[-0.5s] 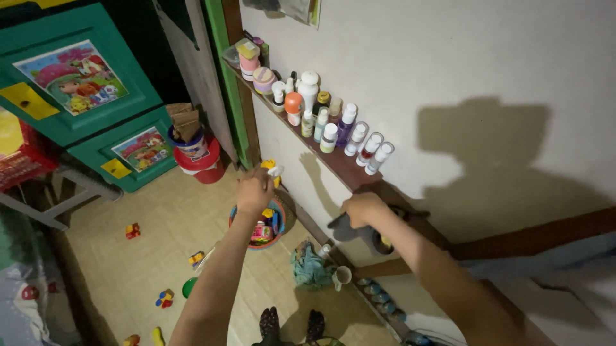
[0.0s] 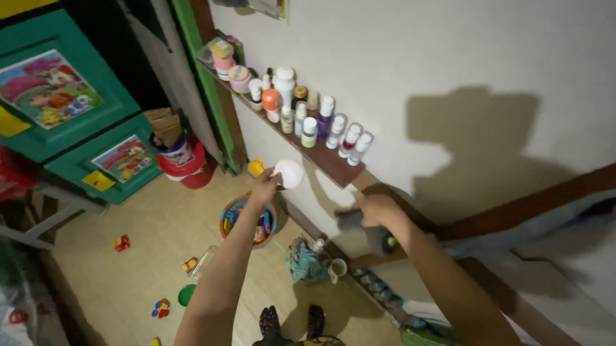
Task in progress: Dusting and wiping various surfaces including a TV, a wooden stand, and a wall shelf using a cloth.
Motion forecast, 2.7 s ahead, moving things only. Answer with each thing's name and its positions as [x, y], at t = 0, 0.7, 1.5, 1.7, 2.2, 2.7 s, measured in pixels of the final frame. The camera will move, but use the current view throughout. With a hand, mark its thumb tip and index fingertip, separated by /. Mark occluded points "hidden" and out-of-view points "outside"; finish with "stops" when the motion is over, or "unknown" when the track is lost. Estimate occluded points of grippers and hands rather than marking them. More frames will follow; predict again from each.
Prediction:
dark gray cloth: [366, 229] [384, 255] [374, 241] [375, 240] [350, 183] [301, 166]
round white jar: [288, 174] [336, 175] [363, 171] stops
pale green bottle with white cap: [309, 133] [309, 133] [309, 133] [319, 139] [298, 149] [279, 142]
left hand: [281, 172]/[282, 169] [318, 173]/[309, 170] [317, 145]/[310, 125] [318, 144]/[309, 127] [296, 145]/[288, 138] [278, 140]/[285, 133]
right hand: [367, 221]/[354, 211] [378, 250]/[370, 229] [367, 230]/[366, 214] [368, 229]/[378, 206] [354, 174]/[358, 167] [295, 148]/[300, 134]

